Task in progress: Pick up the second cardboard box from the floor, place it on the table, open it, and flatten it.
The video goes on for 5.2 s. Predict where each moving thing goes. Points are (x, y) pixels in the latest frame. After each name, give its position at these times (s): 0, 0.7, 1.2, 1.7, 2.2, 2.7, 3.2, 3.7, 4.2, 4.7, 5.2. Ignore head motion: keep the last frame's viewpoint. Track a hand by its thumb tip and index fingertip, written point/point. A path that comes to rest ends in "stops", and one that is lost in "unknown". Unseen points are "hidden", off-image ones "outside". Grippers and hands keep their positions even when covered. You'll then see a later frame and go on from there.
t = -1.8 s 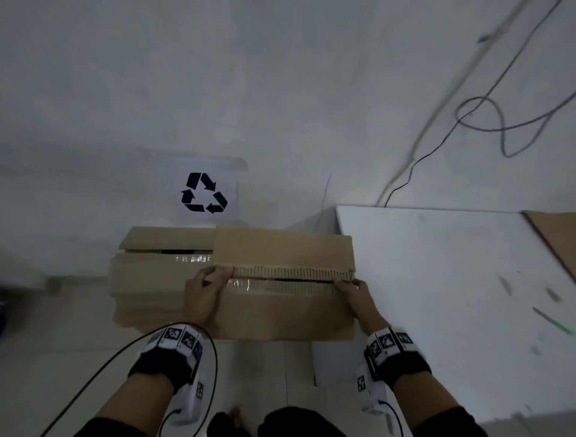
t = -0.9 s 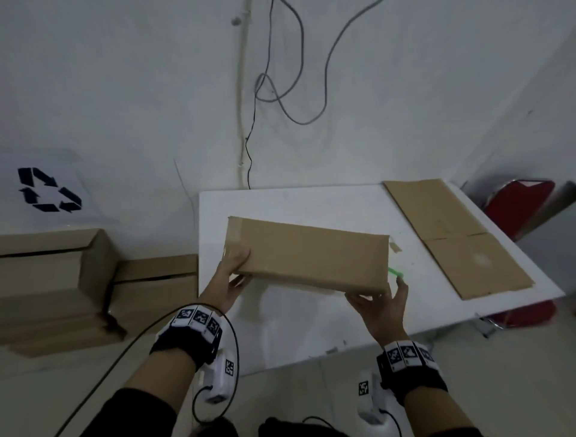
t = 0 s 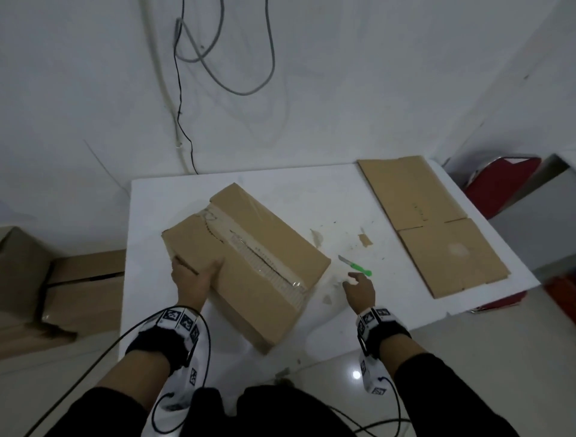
brown taped cardboard box with yellow printed inside: (247, 262) (280, 265) (277, 266) (276, 267) (275, 269) (276, 268) (276, 266) (275, 264) (277, 264) (275, 262) (256, 260)
small knife with green handle: (356, 266) (345, 226) (267, 224) (257, 225) (254, 226) (260, 232) (274, 249) (320, 271) (372, 296) (338, 268) (331, 251)
left hand: (221, 257)/(184, 256) (250, 259)/(217, 255) (257, 254)/(241, 236) (257, 252)/(242, 235) (257, 253)/(243, 236) (257, 254)/(243, 239) (259, 257)/(243, 240) (259, 260)/(245, 244) (273, 262)/(267, 249) (323, 307)/(310, 278) (314, 295)/(303, 271)
right hand: (343, 282)/(346, 277) (346, 232)/(349, 233) (259, 222)/(266, 226) (249, 223)/(258, 228) (251, 227)/(254, 231) (253, 230)/(260, 236) (270, 249)/(275, 256) (316, 295)/(324, 302) (364, 294)/(367, 297) (339, 265)/(338, 266) (332, 249)/(330, 251)

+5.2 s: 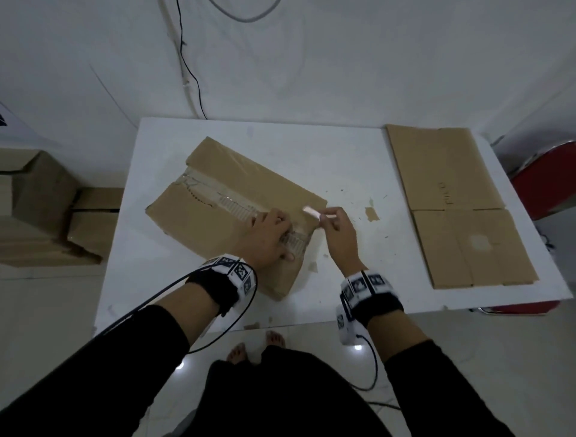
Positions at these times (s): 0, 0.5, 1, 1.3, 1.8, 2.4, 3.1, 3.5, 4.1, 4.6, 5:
brown taped cardboard box with yellow printed inside: (239, 213) (238, 211) (241, 212) (245, 211) (244, 212) (249, 210) stops
small knife with green handle: (321, 217) (321, 242) (321, 252) (321, 248) (324, 249) (324, 258) (322, 260) (325, 262) (322, 266) stops
left hand: (294, 258)/(289, 233) (294, 257)/(289, 235) (292, 264)/(292, 240) (294, 264)/(295, 240) (304, 266)/(300, 240) (303, 268)/(303, 247) (304, 264)/(304, 248) (306, 269)/(304, 249) (301, 269)/(297, 253) (300, 268)/(296, 254) (289, 278)/(298, 250)
right hand: (322, 215)/(321, 216) (316, 236)/(314, 239) (318, 250)/(321, 255) (319, 248)/(319, 254) (321, 246)/(323, 250) (322, 257)/(323, 261) (318, 257)/(323, 261) (322, 260)/(325, 264) (322, 265)/(325, 268) (318, 264)/(322, 268) (320, 260)/(323, 264)

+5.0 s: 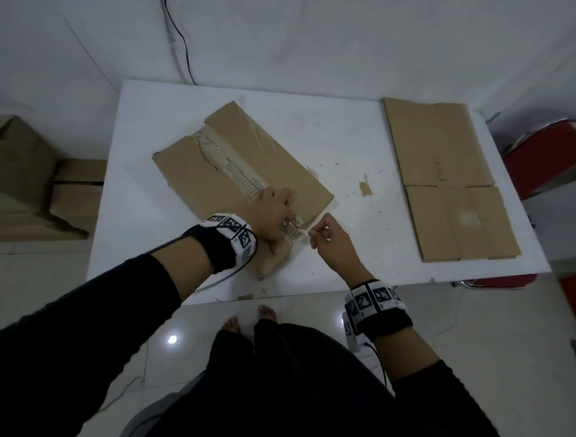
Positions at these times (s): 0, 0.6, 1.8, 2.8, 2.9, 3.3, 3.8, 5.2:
brown taped cardboard box with yellow printed inside: (244, 183) (242, 182) (239, 178) (240, 178) (240, 178) (241, 178) (243, 179) (216, 206)
small knife with green handle: (314, 236) (308, 237) (316, 233) (328, 235) (325, 236) (319, 232) (363, 191) (312, 194)
left hand: (283, 250)/(292, 223) (282, 251)/(288, 229) (290, 237)/(294, 217) (299, 224)/(295, 214) (297, 222)/(298, 211) (296, 223)/(299, 204) (278, 203)/(278, 201) (281, 245)/(272, 211)
right hand: (314, 232)/(317, 235) (306, 235)/(312, 241) (313, 229)/(318, 233) (324, 234)/(330, 234) (320, 234)/(325, 233) (315, 228)/(321, 238) (359, 193)/(356, 192) (314, 196)/(304, 200)

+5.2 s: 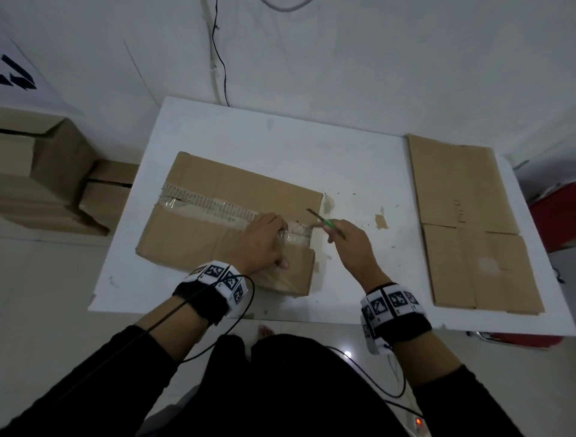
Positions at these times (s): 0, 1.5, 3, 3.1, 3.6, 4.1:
brown taped cardboard box with yellow printed inside: (231, 222) (231, 223) (236, 223) (233, 222) (235, 223) (244, 211)
small knife with green handle: (326, 223) (327, 241) (341, 219) (348, 221) (360, 250) hidden
left hand: (289, 268)/(284, 233) (289, 266)/(287, 230) (300, 255)/(304, 218) (300, 253)/(297, 225) (254, 280)/(239, 222) (224, 252)/(217, 247)
right hand: (328, 224)/(317, 226) (325, 242)/(321, 246) (337, 215)/(337, 219) (349, 226)/(349, 224) (315, 212)/(314, 218) (287, 175)/(302, 161)

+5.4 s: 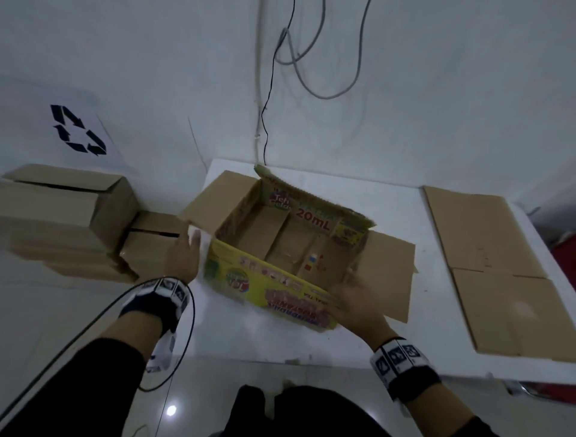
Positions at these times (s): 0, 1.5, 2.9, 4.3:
brown taped cardboard box with yellow printed inside: (292, 252) (304, 219) (288, 252) (290, 256)
left hand: (200, 233)/(192, 240) (304, 203)/(301, 220) (277, 311)/(275, 290) (284, 192)/(278, 178)
right hand: (320, 306)/(329, 302) (329, 222)/(341, 216) (301, 316)/(306, 296) (299, 192)/(309, 178)

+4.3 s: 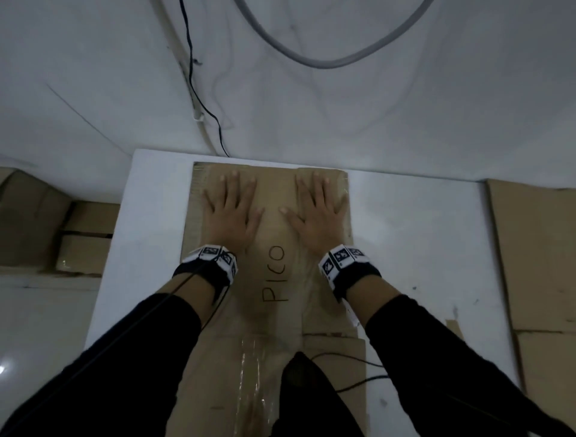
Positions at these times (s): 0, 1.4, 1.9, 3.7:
brown taped cardboard box with yellow printed inside: (270, 320) (278, 369) (388, 430) outside
left hand: (259, 210)/(250, 181) (200, 366)/(195, 344) (314, 432)/(302, 380) unknown
right hand: (284, 209)/(301, 178) (365, 358)/(368, 351) outside/(518, 403) unknown

